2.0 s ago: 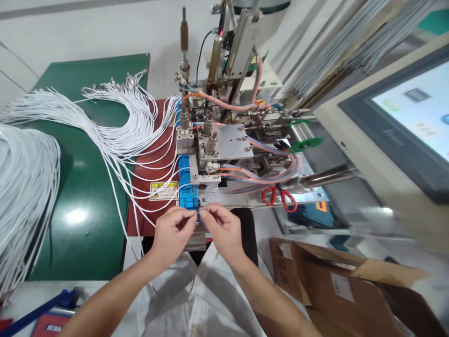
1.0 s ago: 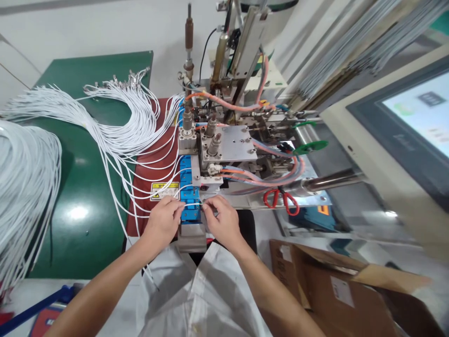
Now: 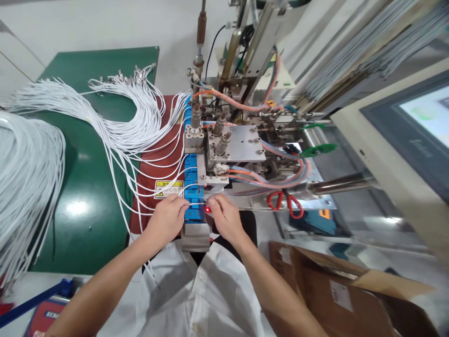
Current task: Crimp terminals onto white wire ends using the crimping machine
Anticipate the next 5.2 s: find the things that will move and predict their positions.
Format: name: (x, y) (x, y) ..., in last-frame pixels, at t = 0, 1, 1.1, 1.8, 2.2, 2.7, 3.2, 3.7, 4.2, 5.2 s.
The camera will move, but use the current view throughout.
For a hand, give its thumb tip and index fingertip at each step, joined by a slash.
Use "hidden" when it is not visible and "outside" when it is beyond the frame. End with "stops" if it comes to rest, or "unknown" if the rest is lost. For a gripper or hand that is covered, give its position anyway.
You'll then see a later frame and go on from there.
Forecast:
white wire: (139, 201) (144, 191) stops
white wire: (140, 211) (141, 216) (141, 217) (155, 207) (154, 206) (156, 201) (145, 208) (151, 202) (140, 204) (136, 205)
right hand: (210, 199)/(208, 207) (236, 197)/(230, 209) (236, 198)/(229, 210) (220, 221)/(216, 225) (215, 221)/(212, 221) (214, 217)/(211, 222) (211, 226)/(211, 232) (212, 216)/(211, 218) (212, 206)/(209, 210) (208, 198)/(210, 211)

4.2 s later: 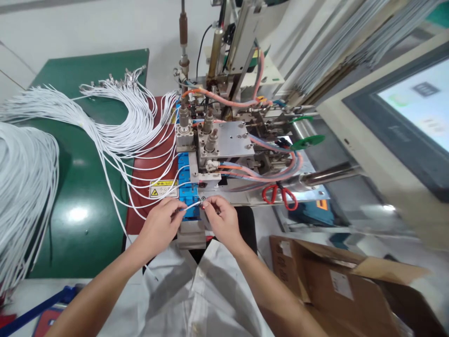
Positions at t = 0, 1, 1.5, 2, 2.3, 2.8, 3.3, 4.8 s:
white wire: (116, 204) (116, 204) (116, 207) (126, 206) (131, 205) (129, 205) (134, 202) (117, 207)
left hand: (182, 211)/(187, 209) (179, 204)/(185, 205) (173, 265)/(172, 268) (173, 242)/(178, 241) (191, 226)/(196, 216) (197, 219)/(202, 219) (197, 217)/(202, 216) (182, 209)/(187, 207)
right hand: (206, 203)/(204, 207) (202, 195)/(204, 208) (231, 191)/(225, 204) (224, 202)/(216, 214) (215, 213)/(211, 212) (210, 213)/(207, 215) (207, 211)/(205, 214) (205, 202)/(205, 207)

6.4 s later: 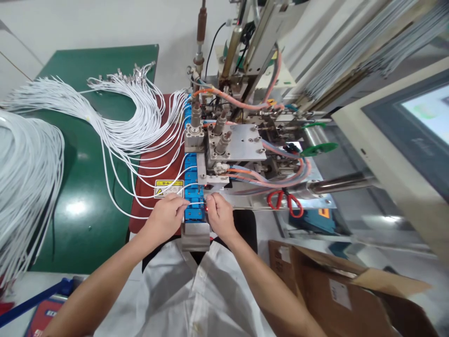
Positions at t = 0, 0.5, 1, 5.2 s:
white wire: (116, 205) (116, 205) (105, 187) (105, 187)
bundle of white wires with metal connectors: (112, 130) (112, 130) (112, 130) (51, 139)
left hand: (185, 205)/(191, 205) (181, 204)/(188, 199) (158, 175)/(163, 170) (35, 60)/(86, 103)
right hand: (208, 196)/(211, 209) (228, 194)/(222, 206) (241, 193)/(239, 199) (176, 166)/(185, 169)

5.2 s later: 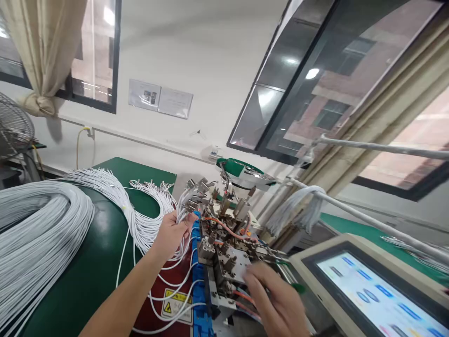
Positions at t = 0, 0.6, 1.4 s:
left hand: (195, 214)/(192, 225) (191, 211)/(195, 212) (196, 217)/(197, 220)
right hand: (241, 277)/(236, 280) (206, 209)/(205, 222) (200, 208)/(199, 220)

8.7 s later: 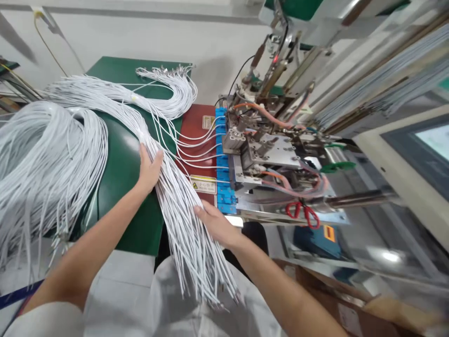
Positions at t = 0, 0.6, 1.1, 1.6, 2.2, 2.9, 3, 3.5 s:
bundle of white wires with stripped ends: (146, 140) (147, 134) (151, 132) stops
white wire: hidden hidden (227, 253) (251, 263) (261, 251) (257, 243) (258, 242) (260, 240)
left hand: (162, 153)/(143, 144) (189, 205)/(201, 182) (230, 271)/(234, 270) (259, 268)/(258, 268) (262, 249)/(263, 250) (259, 240)/(260, 243) stops
right hand: (193, 205)/(188, 204) (260, 254)/(244, 238) (277, 256)/(262, 246) (289, 256)/(274, 247) (308, 257)/(294, 252) (304, 239)/(287, 240) (306, 240)/(289, 238) (298, 236)/(287, 243)

